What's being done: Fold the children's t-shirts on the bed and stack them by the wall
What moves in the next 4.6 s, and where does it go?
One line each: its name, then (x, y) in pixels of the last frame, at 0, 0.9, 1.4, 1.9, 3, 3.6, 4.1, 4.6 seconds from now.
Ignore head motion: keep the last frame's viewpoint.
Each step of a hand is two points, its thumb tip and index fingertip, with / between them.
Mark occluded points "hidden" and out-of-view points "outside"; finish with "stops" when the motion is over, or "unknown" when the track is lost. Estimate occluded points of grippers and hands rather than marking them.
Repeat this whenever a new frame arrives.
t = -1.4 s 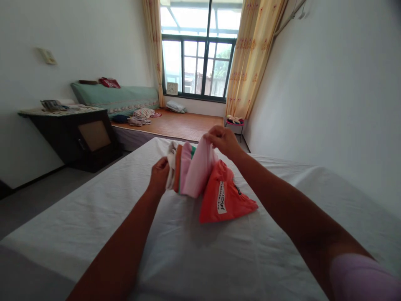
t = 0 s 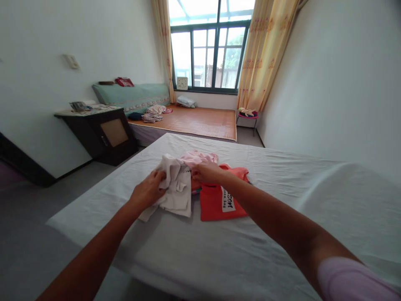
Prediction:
rust-orange cartoon t-shirt: (195, 191) (183, 154) (209, 147) (208, 133) (214, 173) stops
white t-shirt: (174, 189) (167, 183) (152, 163) (129, 130) (155, 197) stops
green and pink striped t-shirt: (188, 177) (188, 177) (188, 177) (188, 177) (188, 175) (190, 156) (181, 178) (181, 178)
coral-red t-shirt with text patch: (222, 199) (222, 199) (222, 199) (222, 199) (222, 199) (222, 199) (232, 199) (232, 190)
left hand: (164, 188)/(165, 178) (169, 189)/(173, 178) unknown
right hand: (196, 175)/(195, 174) (197, 137)/(194, 135) (223, 119)/(222, 118) (224, 111)/(223, 108) (199, 143)/(201, 144) (243, 112)/(242, 117) (229, 182)/(229, 181) (234, 165)/(232, 164)

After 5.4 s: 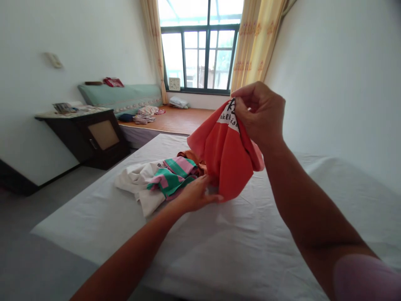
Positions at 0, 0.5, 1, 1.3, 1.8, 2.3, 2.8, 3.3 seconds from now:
rust-orange cartoon t-shirt: (191, 159) (191, 159) (191, 159) (191, 159) (191, 159) (191, 159) (215, 170) (245, 144)
green and pink striped t-shirt: (174, 176) (174, 176) (174, 176) (174, 186) (207, 151) (175, 154) (158, 183) (147, 182)
coral-red t-shirt with text patch: (227, 150) (206, 150) (181, 151) (201, 156) stops
left hand: (223, 200)/(221, 182) (159, 147)/(160, 144) (155, 146)/(150, 130) (174, 175)/(177, 173) (184, 182)/(184, 171) (105, 117)/(99, 115) (176, 173)/(179, 168) (193, 178)/(197, 167)
right hand: (238, 99)/(233, 96) (254, 114)/(253, 111) (201, 140)/(198, 135) (183, 188)/(179, 185) (246, 104)/(244, 102) (248, 106)/(247, 104) (211, 166)/(213, 161) (262, 125)/(255, 124)

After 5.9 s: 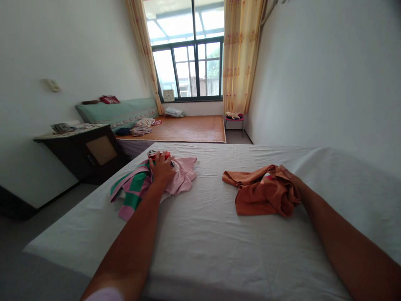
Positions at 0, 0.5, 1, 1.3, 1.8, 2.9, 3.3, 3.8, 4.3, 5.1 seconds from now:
rust-orange cartoon t-shirt: (263, 192) (265, 193) (283, 206) (275, 193) (248, 181) (240, 193) (239, 187) (239, 189) (240, 193) (237, 193)
left hand: (172, 167)/(175, 157) (232, 191)/(237, 177) (250, 209)/(254, 194) (222, 168)/(223, 169) (230, 195)/(231, 191) (209, 178)/(213, 174) (207, 172)/(204, 157) (210, 180)/(216, 176) (207, 177)/(211, 176) (206, 174)/(208, 173)
right hand: (276, 166)/(268, 172) (275, 185)/(260, 169) (288, 184)/(268, 171) (290, 172)/(282, 158) (281, 175)/(289, 178) (275, 173)/(273, 173) (261, 152)/(264, 140) (273, 179)/(270, 170) (284, 173)/(283, 173) (252, 161)/(253, 161)

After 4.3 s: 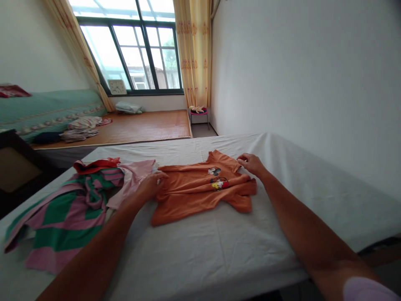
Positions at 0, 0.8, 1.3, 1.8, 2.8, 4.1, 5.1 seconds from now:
rust-orange cartoon t-shirt: (202, 188) (200, 189) (196, 185) (190, 184) (202, 178) (200, 178) (199, 173)
left hand: (164, 180)/(170, 178) (164, 177)/(167, 175) (162, 174)/(165, 170) (158, 174)/(163, 167) (168, 204)/(175, 208) (164, 201)/(165, 202) (163, 177)/(167, 171)
right hand: (237, 161)/(237, 161) (212, 154)/(212, 154) (190, 150)/(188, 147) (170, 152)/(169, 147) (250, 173)/(250, 175) (248, 188)/(245, 188) (243, 173)/(239, 168)

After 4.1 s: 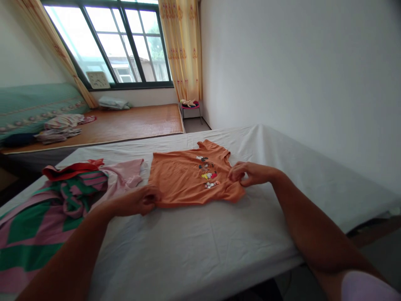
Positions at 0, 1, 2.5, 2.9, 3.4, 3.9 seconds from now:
left hand: (153, 204)/(154, 205) (151, 179)/(156, 171) (180, 193)/(183, 180) (162, 184)/(163, 174) (162, 176)/(163, 176) (165, 163)/(160, 154)
right hand: (241, 184)/(238, 184) (236, 169)/(232, 164) (211, 177)/(212, 164) (220, 169)/(221, 158) (220, 156)/(220, 156) (213, 147)/(215, 145)

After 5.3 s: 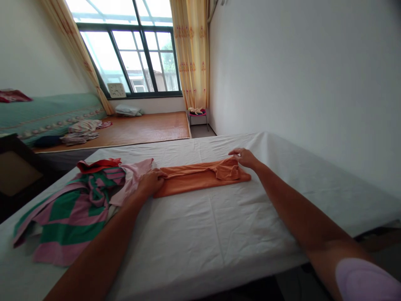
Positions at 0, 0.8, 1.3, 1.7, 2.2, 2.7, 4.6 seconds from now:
left hand: (162, 177)/(167, 176) (165, 171)/(167, 169) (167, 165)/(168, 162) (183, 173)/(186, 173) (186, 170)/(188, 168) (194, 172)/(198, 169) (168, 174)/(163, 177)
right hand: (234, 155)/(229, 155) (234, 159)/(234, 160) (234, 156)/(233, 152) (215, 170)/(210, 169) (216, 168)/(210, 167) (211, 169)/(207, 163) (233, 158)/(232, 156)

